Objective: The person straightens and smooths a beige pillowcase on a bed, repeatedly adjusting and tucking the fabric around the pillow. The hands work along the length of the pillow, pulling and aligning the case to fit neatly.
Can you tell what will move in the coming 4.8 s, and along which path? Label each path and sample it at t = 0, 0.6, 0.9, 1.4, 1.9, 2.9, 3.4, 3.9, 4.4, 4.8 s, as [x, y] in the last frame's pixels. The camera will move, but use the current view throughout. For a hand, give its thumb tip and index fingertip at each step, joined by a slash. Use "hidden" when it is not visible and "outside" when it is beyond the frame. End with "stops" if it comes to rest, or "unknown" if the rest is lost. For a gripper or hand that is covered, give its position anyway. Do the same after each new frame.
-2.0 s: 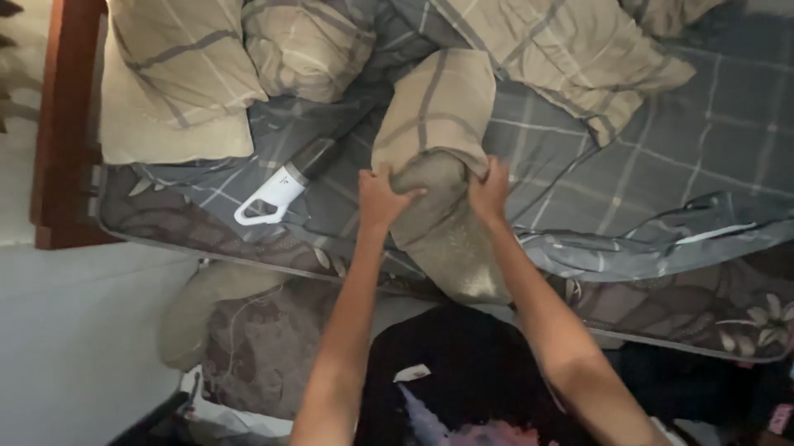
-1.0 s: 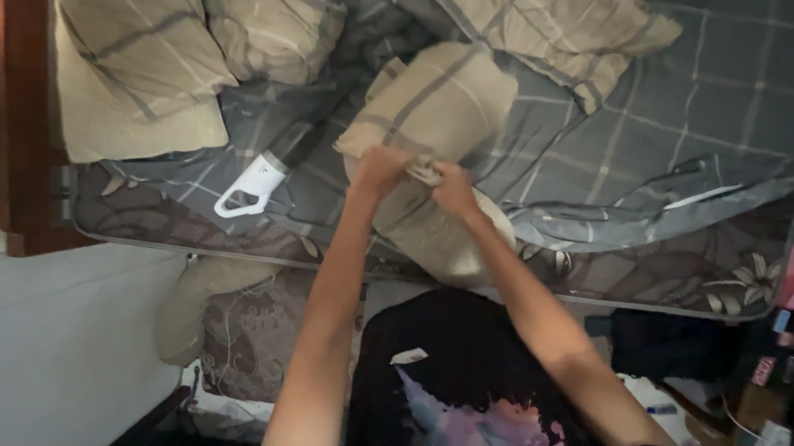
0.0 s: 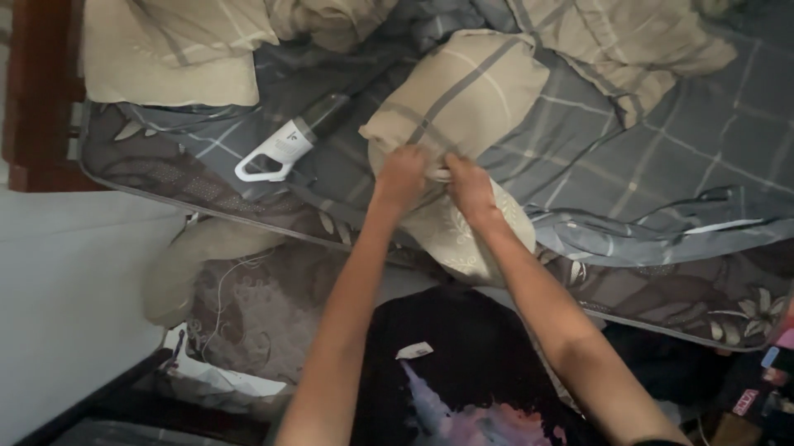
beige plaid pillowcase: [457, 97] [492, 105] [516, 113] [550, 105] [581, 121] [592, 122] [598, 125] [596, 127] [593, 120] [570, 117]
long beige bolster pillow: [442, 208] [456, 183] [476, 187] [492, 210] [520, 219] [544, 238] [513, 234] stops
left hand: [418, 171]/[423, 158] [426, 138]/[412, 108] [454, 124]/[470, 107] [523, 167]/[527, 160] [520, 188]/[531, 154] [573, 202]/[565, 177] [535, 171]/[513, 145] [540, 178]/[537, 161] [520, 183]/[532, 173] [516, 199]/[514, 194]
right hand: [453, 176]/[447, 165] [532, 171]/[537, 169] [550, 183]/[555, 178] [523, 170]/[549, 148] [578, 197]/[582, 189] [589, 184]/[598, 167] [534, 194]/[542, 182] [523, 205]/[576, 176] [543, 198]/[542, 184] [542, 187]/[544, 187]

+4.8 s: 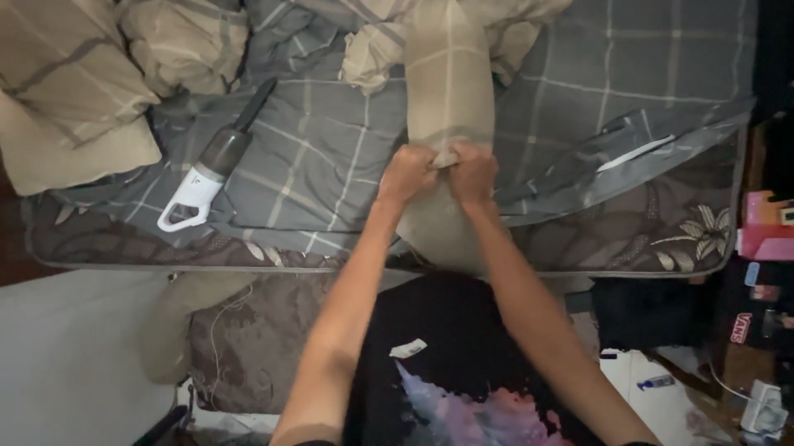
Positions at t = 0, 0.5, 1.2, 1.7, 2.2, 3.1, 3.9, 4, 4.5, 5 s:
beige plaid pillowcase: [449, 77] [413, 88] [406, 95] [414, 94] [408, 89] [397, 109] [394, 113] [389, 115] [385, 120] [390, 109]
long beige bolster pillow: [438, 206] [444, 207] [448, 218] [446, 208] [441, 206] [410, 227] [399, 228] [395, 230] [402, 231] [393, 224]
left hand: [433, 168]/[430, 164] [442, 180]/[437, 167] [468, 197]/[432, 141] [452, 189]/[408, 133] [435, 177]/[400, 130] [392, 175]/[396, 163] [384, 200]/[339, 176] [376, 203]/[328, 177] [378, 207]/[345, 172] [343, 201]/[342, 182]
right hand: [447, 149]/[451, 148] [455, 145]/[466, 143] [466, 143]/[462, 133] [471, 138]/[481, 127] [477, 145]/[468, 133] [409, 189]/[412, 178] [403, 196]/[417, 190] [397, 200]/[401, 190] [412, 207]/[431, 188] [402, 187]/[413, 166]

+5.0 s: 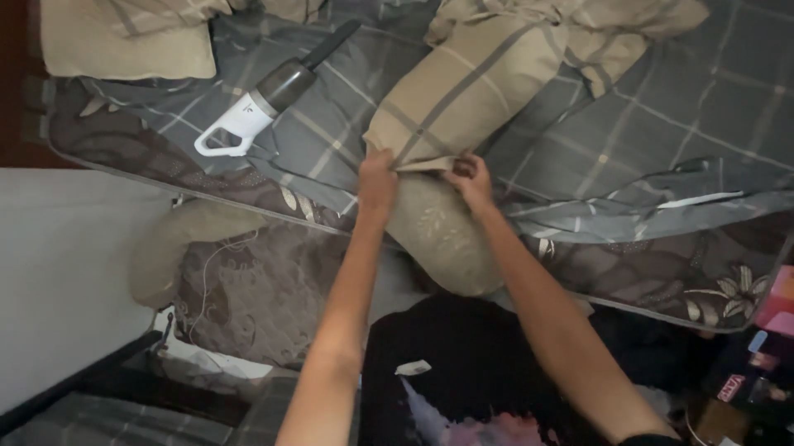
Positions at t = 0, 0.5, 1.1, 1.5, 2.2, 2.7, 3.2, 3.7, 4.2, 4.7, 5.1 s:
beige plaid pillowcase: [464, 89] [472, 94] [435, 50] [442, 64] [451, 40] [509, 85] [543, 96] [535, 116] [542, 96] [523, 102] [503, 83]
long beige bolster pillow: [429, 208] [436, 217] [429, 193] [437, 205] [439, 183] [459, 200] [476, 198] [486, 225] [480, 214] [476, 221] [467, 221]
left hand: [389, 171]/[393, 152] [398, 178]/[405, 161] [404, 156]/[388, 127] [416, 149]/[425, 134] [433, 119]/[446, 105] [452, 153]/[463, 140] [456, 118]/[468, 103] [491, 177]/[502, 169] [470, 163]/[482, 147] [492, 157]/[500, 143] [494, 185]/[494, 175]
right hand: [448, 173]/[462, 154] [463, 150]/[464, 156] [419, 119]/[418, 111] [432, 161]/[455, 126] [455, 110]/[497, 77] [498, 140]/[514, 127] [515, 153]/[532, 149] [529, 175]/[534, 171] [529, 167]/[533, 159] [506, 162]/[516, 150] [513, 153]/[515, 146]

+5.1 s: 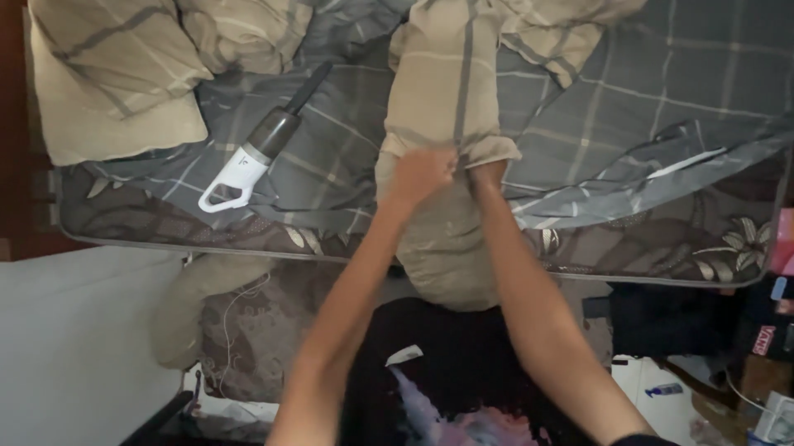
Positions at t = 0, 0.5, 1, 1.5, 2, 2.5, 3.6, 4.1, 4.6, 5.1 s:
beige plaid pillowcase: [445, 82] [437, 79] [444, 74] [448, 61] [451, 56] [448, 66] [434, 73] [441, 74] [428, 79] [426, 82]
long beige bolster pillow: [442, 213] [432, 205] [435, 190] [433, 182] [440, 195] [441, 208] [425, 219] [447, 219] [424, 206] [428, 215]
left hand: [451, 172]/[449, 163] [413, 171]/[413, 155] [395, 148]/[384, 132] [412, 125]/[412, 122] [423, 123]/[426, 115] [442, 152]/[438, 151] [414, 172]/[425, 153] [463, 177]/[458, 175] [396, 173]/[396, 161] [420, 196]/[417, 167]
right hand: [476, 143]/[478, 138] [470, 138]/[477, 136] [493, 130]/[489, 129] [457, 147]/[487, 109] [431, 165]/[438, 109] [448, 154]/[445, 143] [428, 181]/[446, 155] [466, 144]/[475, 146] [460, 166]/[463, 163] [461, 169]/[464, 161]

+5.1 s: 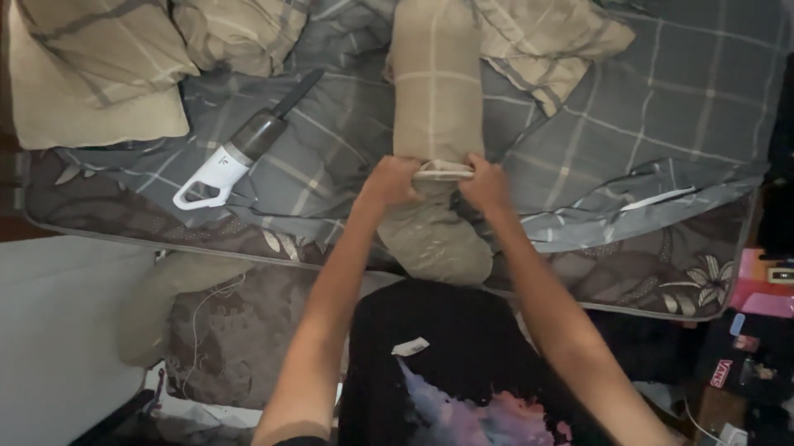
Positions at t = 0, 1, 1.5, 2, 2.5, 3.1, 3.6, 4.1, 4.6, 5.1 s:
beige plaid pillowcase: [437, 87] [405, 87] [419, 98] [432, 102] [434, 120] [432, 147] [442, 149] [450, 160] [447, 160] [421, 138]
long beige bolster pillow: [429, 216] [427, 217] [426, 229] [445, 218] [462, 222] [485, 239] [492, 250] [499, 250] [501, 243] [458, 220]
left hand: [423, 196]/[422, 168] [424, 172]/[424, 169] [443, 183]/[438, 174] [435, 194]/[443, 174] [429, 193]/[436, 182] [472, 214]/[471, 204] [456, 233]/[455, 228] [459, 232]/[463, 220] [458, 232]/[455, 220] [428, 166]/[427, 150]
right hand: [463, 173]/[466, 166] [462, 178]/[452, 162] [432, 211]/[458, 172] [461, 187]/[489, 167] [485, 207]/[501, 186] [517, 220]/[533, 209] [493, 222]/[515, 189] [512, 217]/[546, 190] [525, 200]/[533, 185] [490, 179]/[475, 178]

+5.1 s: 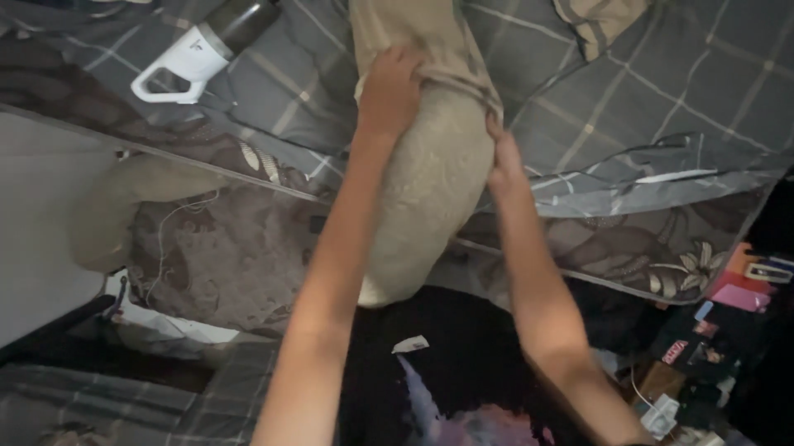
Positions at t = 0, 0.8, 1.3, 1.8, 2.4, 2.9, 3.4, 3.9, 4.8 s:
beige plaid pillowcase: [419, 40] [405, 41] [403, 30] [405, 47] [419, 50] [411, 50] [402, 48] [383, 37] [378, 43]
long beige bolster pillow: [437, 156] [421, 161] [419, 166] [419, 176] [433, 207] [415, 191] [410, 178] [389, 178] [380, 171]
left hand: [417, 80]/[421, 57] [391, 80]/[386, 73] [406, 90]/[411, 74] [398, 127]/[408, 112] [456, 191]/[446, 145] [396, 140]/[400, 135] [382, 142]/[382, 130] [391, 144]/[379, 103] [347, 128]/[349, 125]
right hand: [486, 116]/[471, 110] [458, 127]/[507, 89] [423, 109]/[457, 54] [452, 114]/[452, 113] [478, 113]/[488, 125] [447, 151]/[445, 143] [471, 130]/[474, 121] [411, 127]/[410, 111] [403, 141]/[412, 127]

